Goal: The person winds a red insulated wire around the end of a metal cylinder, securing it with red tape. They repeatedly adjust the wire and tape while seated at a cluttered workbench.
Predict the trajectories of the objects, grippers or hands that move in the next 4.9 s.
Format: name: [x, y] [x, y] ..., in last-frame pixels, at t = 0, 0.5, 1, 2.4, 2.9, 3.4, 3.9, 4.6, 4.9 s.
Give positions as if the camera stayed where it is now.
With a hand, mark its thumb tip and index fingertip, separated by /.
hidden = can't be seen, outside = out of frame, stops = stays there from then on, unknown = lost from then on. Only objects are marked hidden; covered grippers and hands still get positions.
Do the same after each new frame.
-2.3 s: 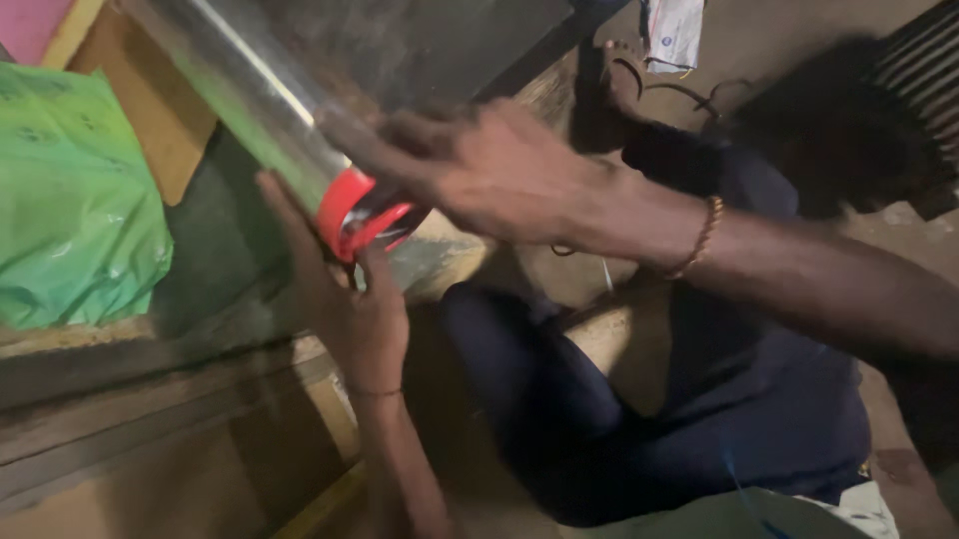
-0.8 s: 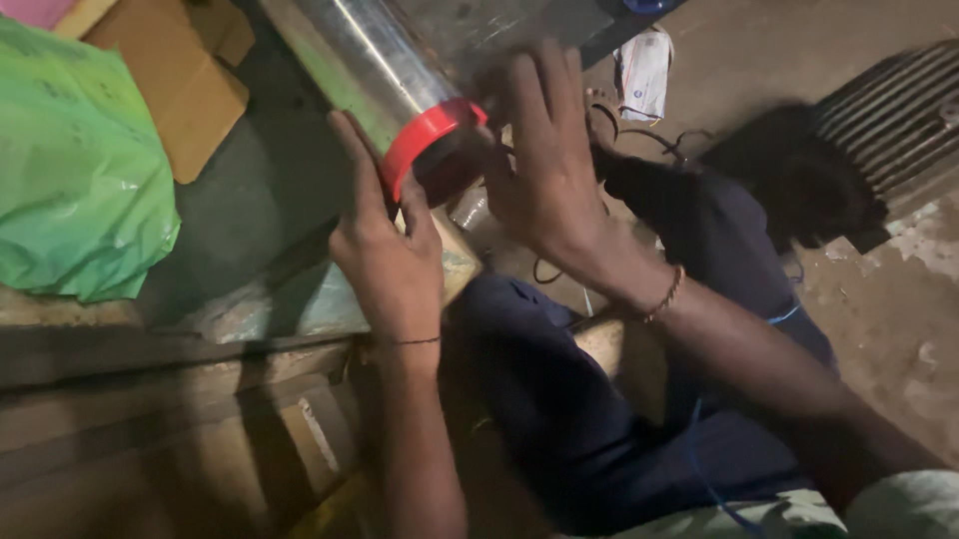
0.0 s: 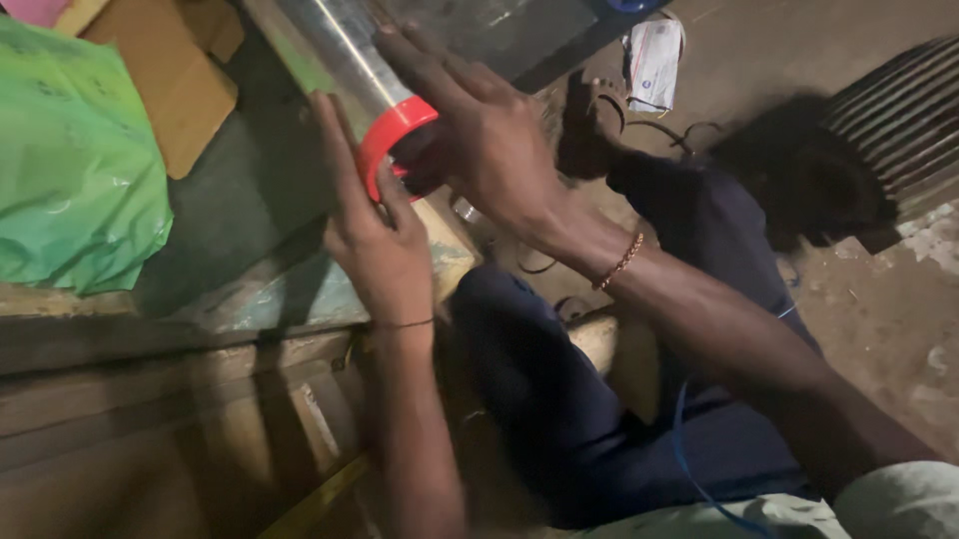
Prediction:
steel cylinder with red rim: [337, 52] [359, 52] [357, 46] [365, 47] [361, 49] outside outside outside outside
red taped lead wire: [399, 169] [442, 128] [443, 131] [458, 120] [456, 122] [452, 115] stops
left hand: [384, 162]/[318, 110] [399, 166]/[315, 39] [395, 153]/[314, 34] [387, 181]/[322, 35] [385, 158]/[322, 37] [396, 144]/[311, 15] [394, 147]/[314, 21] [400, 134]/[335, 24] [396, 140]/[350, 23]
right hand: [419, 159]/[387, 29] [482, 208]/[467, 135] [497, 192]/[430, 167] [475, 167]/[449, 144] [471, 168]/[423, 138] [838, 463]/[770, 435] unknown

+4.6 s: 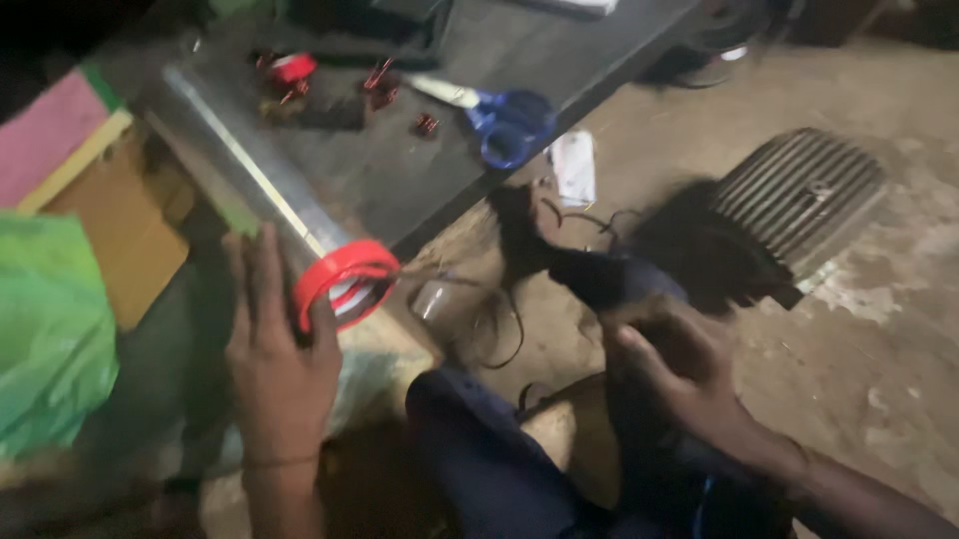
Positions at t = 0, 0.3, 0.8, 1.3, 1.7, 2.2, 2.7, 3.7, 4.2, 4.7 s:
steel cylinder with red rim: [258, 183] [257, 183] [266, 190] [265, 197] [265, 194] [261, 193] [308, 227] [273, 175] hidden hidden
red taped lead wire: [372, 273] [367, 275] [338, 315] [340, 312] [331, 308] hidden hidden [356, 292] stops
left hand: [326, 290]/[263, 220] [321, 298]/[274, 221] [313, 309]/[276, 229] [316, 306]/[276, 243] [303, 304]/[275, 236] [308, 304]/[281, 249] [298, 322]/[276, 258] [335, 286]/[266, 238] outside outside/[519, 531]
right hand: [614, 329]/[603, 316] [426, 293]/[427, 267] [390, 294]/[398, 281] [373, 302]/[346, 221] [361, 288]/[331, 213] [346, 294]/[312, 219] [410, 283]/[406, 229] [706, 275]/[698, 279] unknown

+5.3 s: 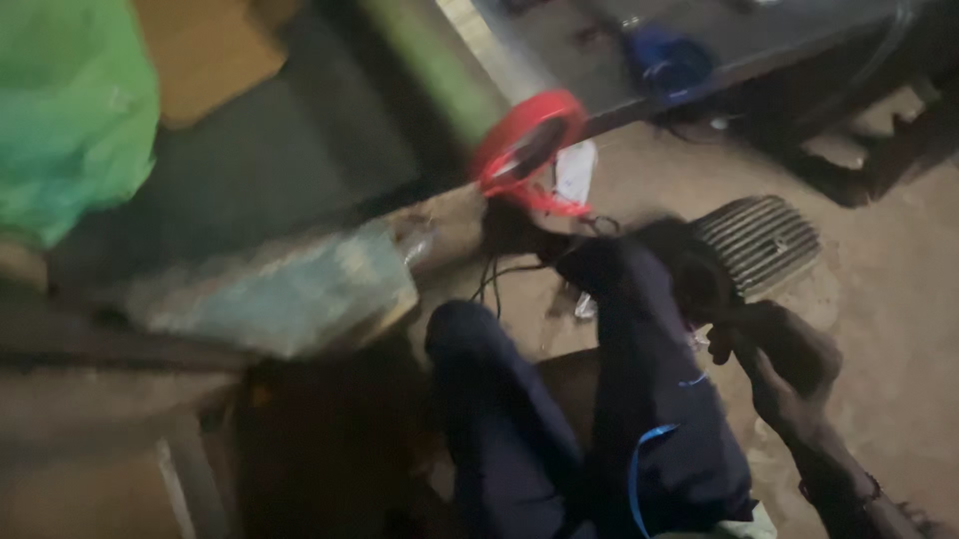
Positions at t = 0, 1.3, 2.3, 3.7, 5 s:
short thin pale wire: hidden [713, 447] [752, 371] [532, 329] [617, 378]
left hand: [400, 455]/[397, 447] [608, 231]/[589, 226] unknown
right hand: [733, 329]/[725, 313] [724, 373]/[715, 379] [692, 369]/[693, 370] [540, 347]/[523, 334] [598, 403]/[601, 389]

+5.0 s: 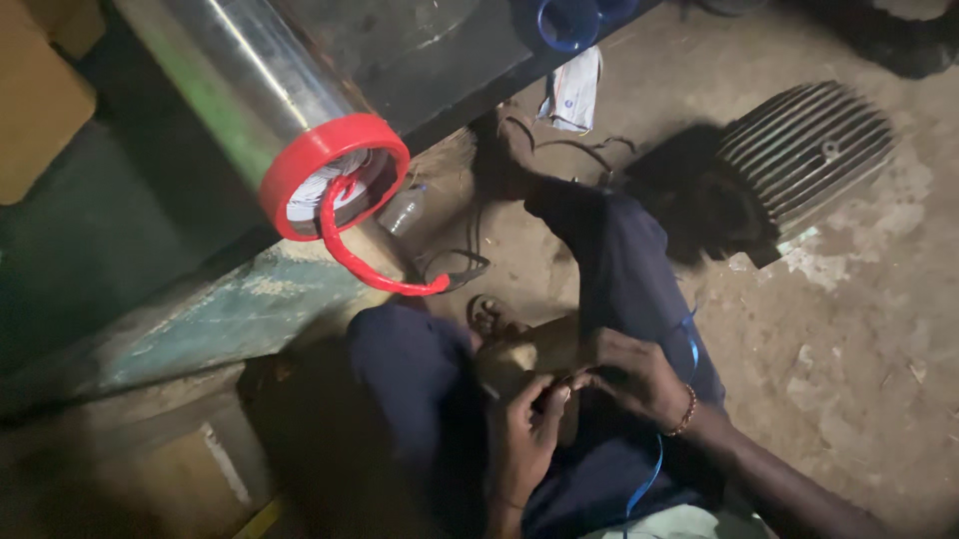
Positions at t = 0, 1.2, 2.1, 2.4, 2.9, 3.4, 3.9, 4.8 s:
short thin pale wire: [575, 379] [561, 399] [493, 433] [497, 428] [538, 439] [625, 516] [712, 363] [502, 426]
left hand: [565, 394]/[557, 383] [566, 407]/[564, 401] [519, 409]/[513, 405] [519, 406]/[517, 402] [547, 437]/[543, 429] outside/[605, 522] outside/[591, 526] [480, 365]/[473, 336]
right hand: [580, 383]/[582, 369] [608, 414]/[600, 390] [532, 393]/[529, 384] [561, 420]/[552, 402] [585, 437]/[581, 422] [643, 518]/[629, 515] [808, 393]/[774, 397] [547, 425]/[549, 399]

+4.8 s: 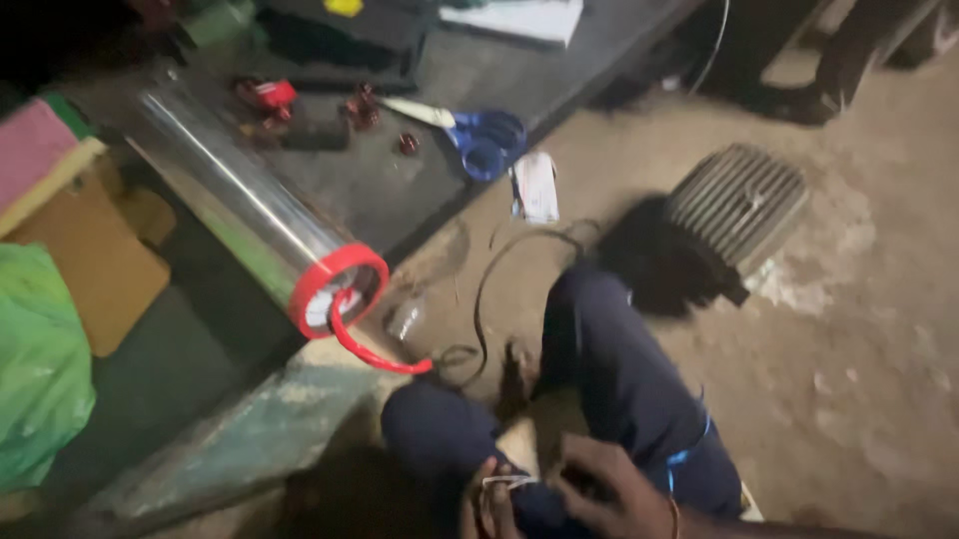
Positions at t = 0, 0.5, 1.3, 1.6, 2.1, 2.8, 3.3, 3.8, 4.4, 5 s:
steel cylinder with red rim: [247, 187] [247, 187] [247, 187] [247, 187] [252, 215] [249, 228] [266, 231] [262, 234] [261, 236] [241, 227]
red taped lead wire: [360, 350] [360, 350] [365, 335] [365, 336] [351, 336] [361, 335] [362, 350] [350, 346] [345, 339] [339, 335]
short thin pale wire: [512, 481] [511, 441] [384, 310] [373, 308] [386, 320] [406, 338] [424, 353] [370, 334] [375, 331] [377, 321]
left hand: [496, 442]/[486, 417] [481, 446]/[477, 430] [412, 353]/[386, 343] [396, 366]/[372, 349] [314, 308]/[243, 278] [310, 322]/[267, 311] [327, 326]/[273, 308] stops
right hand: [561, 483]/[559, 457] [545, 450]/[538, 436] [425, 325]/[424, 305] [412, 318]/[411, 303] [385, 373]/[391, 349] [405, 363]/[421, 358] [416, 370]/[439, 364] [390, 362]/[398, 346] [378, 366]/[379, 353] [367, 367]/[366, 348]

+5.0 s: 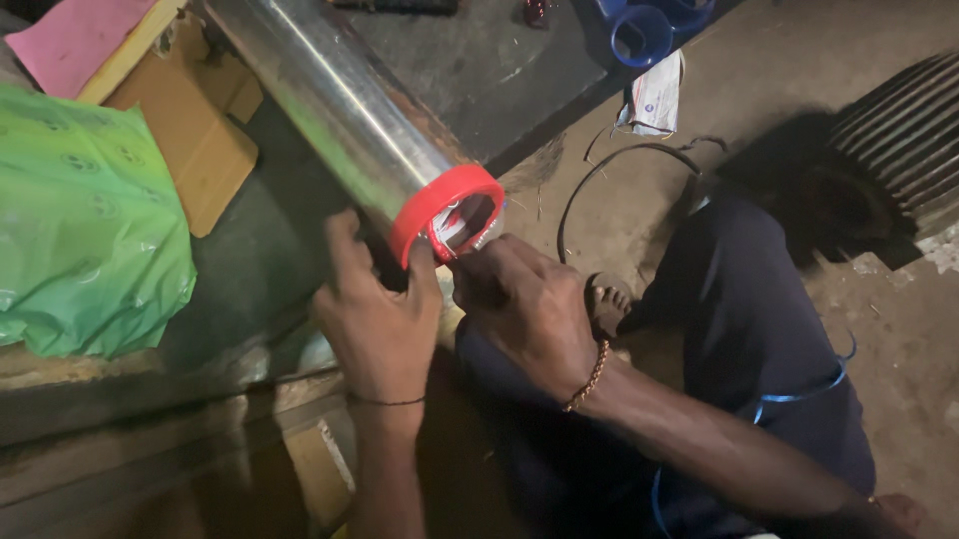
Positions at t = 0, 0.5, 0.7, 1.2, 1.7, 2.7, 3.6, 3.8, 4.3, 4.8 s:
red taped lead wire: [441, 247] [440, 250] [438, 256] [443, 253] [446, 251] [448, 257] [460, 271] [470, 276] [455, 258] [443, 245]
short thin pale wire: [482, 235] [455, 247] [455, 251] [458, 248] [457, 229] hidden hidden hidden hidden [446, 231]
left hand: [426, 236]/[365, 210] [412, 240]/[366, 236] [410, 243]/[374, 243] [421, 245]/[371, 234] [424, 241]/[367, 230] [430, 239]/[373, 227] [423, 237]/[383, 242] [420, 234]/[379, 237] [421, 241]/[385, 252] [416, 238]/[367, 236]
right hand: [466, 286]/[469, 266] [470, 302]/[469, 265] [470, 301]/[473, 276] [475, 282]/[489, 269] [464, 262]/[470, 235] [466, 262]/[469, 234] [482, 269]/[476, 238] [502, 267]/[490, 232] [459, 258]/[465, 227] [471, 292]/[469, 253]

